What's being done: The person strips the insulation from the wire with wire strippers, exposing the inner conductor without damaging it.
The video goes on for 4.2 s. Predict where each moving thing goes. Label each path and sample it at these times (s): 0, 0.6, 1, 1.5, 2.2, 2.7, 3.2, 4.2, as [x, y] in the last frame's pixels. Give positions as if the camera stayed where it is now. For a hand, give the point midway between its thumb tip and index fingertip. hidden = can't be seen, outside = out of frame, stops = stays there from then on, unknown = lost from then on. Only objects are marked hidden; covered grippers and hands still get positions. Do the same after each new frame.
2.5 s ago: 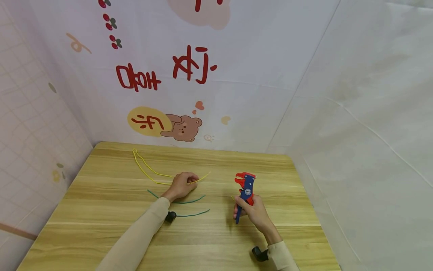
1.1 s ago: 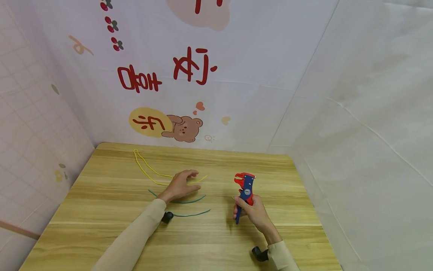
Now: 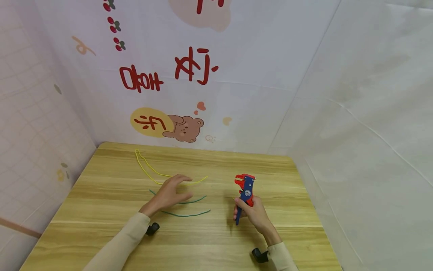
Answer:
left hand: [191, 189] [188, 196] [187, 200] [187, 202] [187, 205] [186, 206] [186, 206] [184, 199]

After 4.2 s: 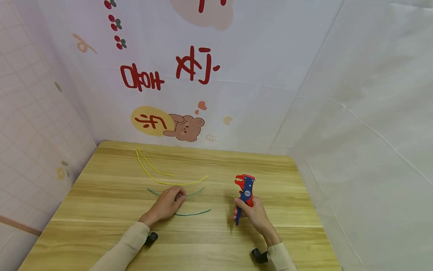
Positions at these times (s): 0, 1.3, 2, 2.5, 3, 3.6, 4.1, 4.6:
red and blue wire stripper: [246, 195] [244, 196] [239, 198] [236, 199] [232, 200] [230, 200] stops
green wire: [177, 198] [174, 188] [178, 187] [180, 186] [182, 185] [185, 185] [187, 185] [188, 185]
left hand: [184, 199] [181, 189] [186, 189] [188, 188] [189, 188] [192, 187] [195, 187] [196, 187]
right hand: [235, 203] [233, 203] [229, 206] [224, 209] [221, 211] [219, 212] stops

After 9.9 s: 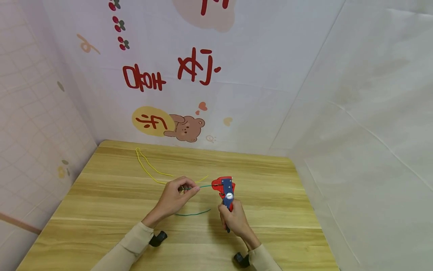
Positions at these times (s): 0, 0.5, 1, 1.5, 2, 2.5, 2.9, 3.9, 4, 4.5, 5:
green wire: [189, 188] [189, 188] [189, 188] [188, 188] [188, 187] [188, 187] [188, 187] [187, 187] [187, 187] [186, 187] [177, 182]
left hand: [197, 191] [198, 191] [197, 191] [197, 190] [197, 190] [196, 190] [196, 190] [195, 191] [195, 191] [195, 190] [185, 185]

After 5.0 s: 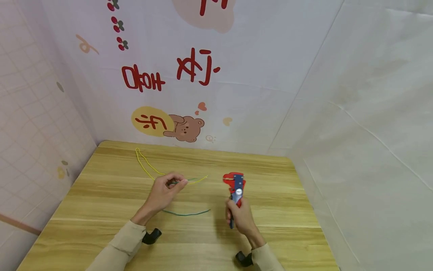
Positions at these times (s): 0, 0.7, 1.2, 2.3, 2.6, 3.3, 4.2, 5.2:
red and blue wire stripper: [234, 197] [243, 195] [238, 195] [229, 196] [228, 196] [230, 195] stops
left hand: [184, 185] [175, 184] [181, 185] [189, 187] stops

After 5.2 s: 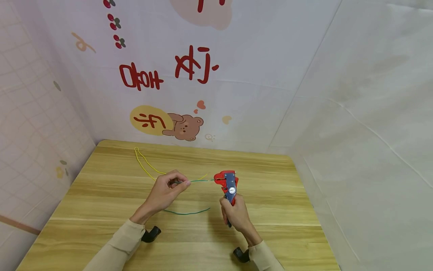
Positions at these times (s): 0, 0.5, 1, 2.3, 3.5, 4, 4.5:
red and blue wire stripper: [231, 193] [250, 189] [251, 189] [255, 193] [248, 195] stops
green wire: [180, 183] [158, 177] [169, 179] [184, 192] [187, 195] stops
small green insulation piece: hidden [234, 173] [235, 174] [229, 201] stops
left hand: [186, 184] [164, 180] [177, 181] [192, 194] [197, 196] stops
right hand: [223, 207] [239, 201] [241, 202] [244, 203] [238, 204] stops

